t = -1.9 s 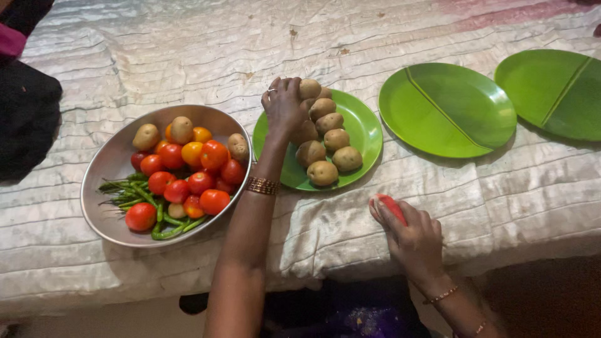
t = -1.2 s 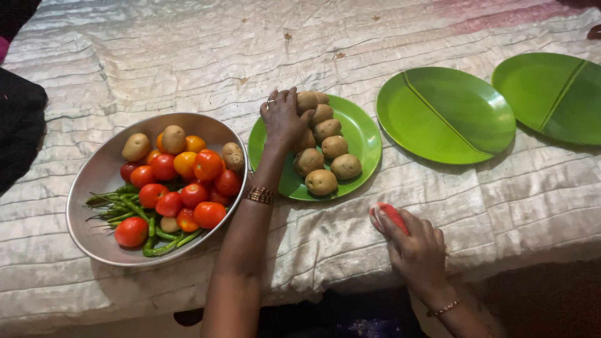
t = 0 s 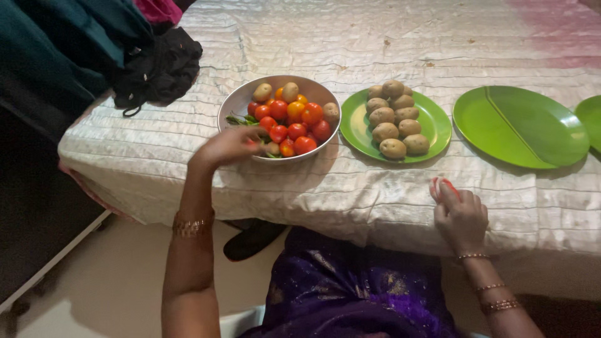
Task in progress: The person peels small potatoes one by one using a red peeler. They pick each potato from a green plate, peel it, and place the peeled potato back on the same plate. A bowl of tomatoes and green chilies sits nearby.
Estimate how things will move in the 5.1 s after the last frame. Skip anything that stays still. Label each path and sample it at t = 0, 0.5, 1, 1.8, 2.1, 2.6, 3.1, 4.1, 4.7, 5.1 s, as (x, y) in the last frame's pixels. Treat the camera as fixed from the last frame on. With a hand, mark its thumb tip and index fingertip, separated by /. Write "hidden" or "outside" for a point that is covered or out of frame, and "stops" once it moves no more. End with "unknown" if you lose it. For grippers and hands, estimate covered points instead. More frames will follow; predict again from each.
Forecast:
red peeler: (448, 189) (440, 184) (440, 183) (441, 183) (458, 184) (431, 187) (455, 187) (455, 185) (445, 178) (456, 181)
small brown potato: (290, 92) (290, 92) (287, 88) (420, 172) (427, 190) (430, 191) (433, 191) (433, 188) (427, 186) (432, 187)
left hand: (270, 150)/(267, 133) (266, 115)/(255, 106) (297, 86)/(288, 83) (425, 187)/(421, 157) (431, 204)/(425, 177) (425, 194)/(423, 183) (437, 208)/(431, 177) (438, 203)/(431, 182) (428, 198)/(426, 176) (434, 197)/(430, 172)
right hand: (444, 204)/(442, 183) (445, 199)/(445, 180) (442, 198)/(443, 178) (443, 198)/(445, 178) (452, 189)/(462, 173) (424, 209)/(421, 185) (451, 204)/(451, 178) (451, 201)/(454, 174) (436, 199)/(440, 171) (449, 196)/(451, 173)

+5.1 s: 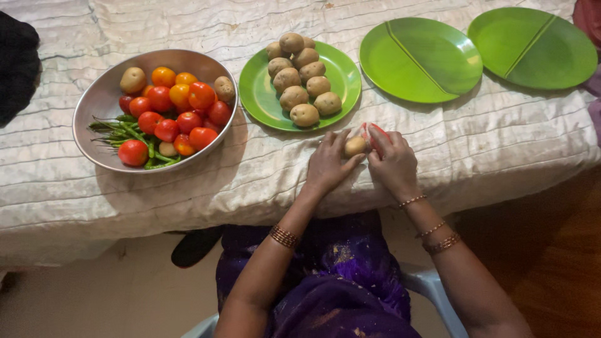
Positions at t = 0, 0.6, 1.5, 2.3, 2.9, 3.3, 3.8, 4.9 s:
red peeler: (377, 135) (366, 140) (373, 136) (364, 136) (360, 138) (360, 138) (360, 144) (374, 138)
left hand: (360, 157)/(351, 132) (356, 156)/(348, 132) (357, 156)/(350, 130) (352, 160)/(343, 133) (300, 200)/(285, 172) (211, 186)/(195, 168) (341, 161)/(329, 144) (358, 155)/(350, 136)
right hand: (374, 152)/(371, 127) (361, 159)/(358, 134) (369, 156)/(367, 131) (356, 159)/(357, 129) (355, 159)/(352, 131) (352, 159)/(352, 130) (359, 159)/(360, 130) (376, 153)/(374, 129)

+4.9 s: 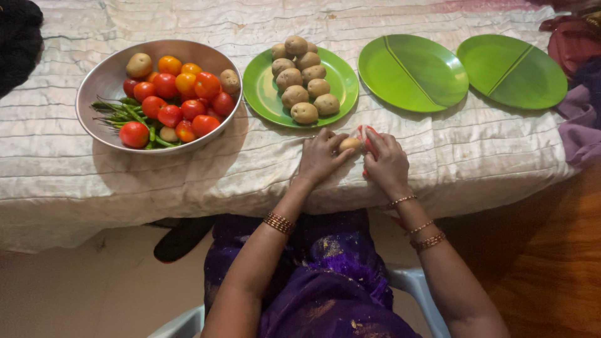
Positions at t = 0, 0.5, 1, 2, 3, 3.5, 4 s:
red peeler: (368, 140) (355, 140) (363, 137) (350, 139) (351, 149) (368, 143) (366, 138)
small brown potato: (350, 146) (340, 145) (346, 143) (337, 146) (345, 144) stops
right hand: (369, 154)/(369, 131) (351, 161)/(349, 134) (362, 157)/(361, 130) (347, 163)/(347, 136) (353, 161)/(349, 133) (370, 155)/(369, 130) (362, 156)/(360, 130)

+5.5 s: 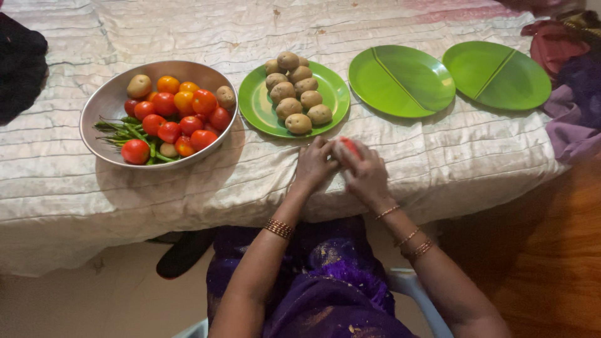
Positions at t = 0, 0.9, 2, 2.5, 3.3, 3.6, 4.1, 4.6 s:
red peeler: (349, 148) (350, 147) (340, 150) (361, 144) (359, 144) (356, 143) (360, 144) (344, 154)
small brown potato: (333, 154) (335, 154) (345, 147) (341, 149) (342, 148) (340, 150) (344, 152) (352, 150)
right hand: (346, 169)/(339, 143) (347, 164)/(343, 140) (341, 172)/(334, 147) (360, 161)/(360, 135) (358, 159)/(356, 135) (354, 158)/(352, 134) (357, 162)/(355, 135) (346, 174)/(334, 148)

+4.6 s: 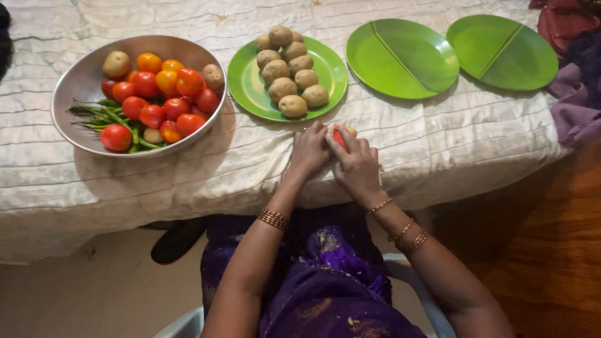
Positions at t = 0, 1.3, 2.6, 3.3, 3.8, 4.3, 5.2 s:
red peeler: (338, 139) (360, 131) (364, 129) (358, 132) (355, 131) stops
right hand: (340, 160)/(328, 133) (357, 150)/(353, 122) (362, 147)/(359, 117) (356, 148)/(356, 120) (350, 147)/(351, 123) (347, 153)/(345, 121) (350, 149)/(349, 122)

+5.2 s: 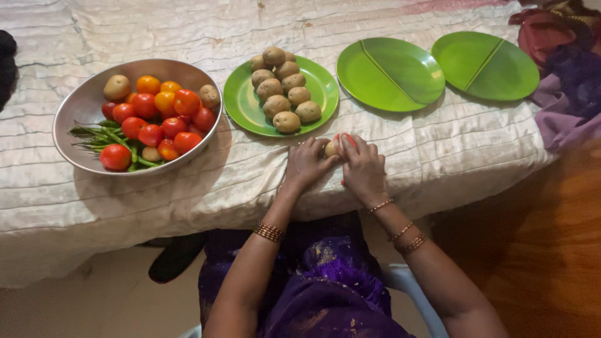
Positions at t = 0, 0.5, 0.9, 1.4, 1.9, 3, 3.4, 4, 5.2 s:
red peeler: (347, 144) (335, 150) (357, 144) (332, 150) (358, 143) (351, 143) (334, 147) (353, 142) (338, 153)
right hand: (346, 162)/(344, 136) (338, 174)/(329, 146) (358, 163)/(355, 135) (337, 174)/(328, 145) (358, 161)/(356, 134) (353, 159)/(350, 132) (337, 169)/(329, 140) (354, 158)/(351, 132) (339, 167)/(335, 141)

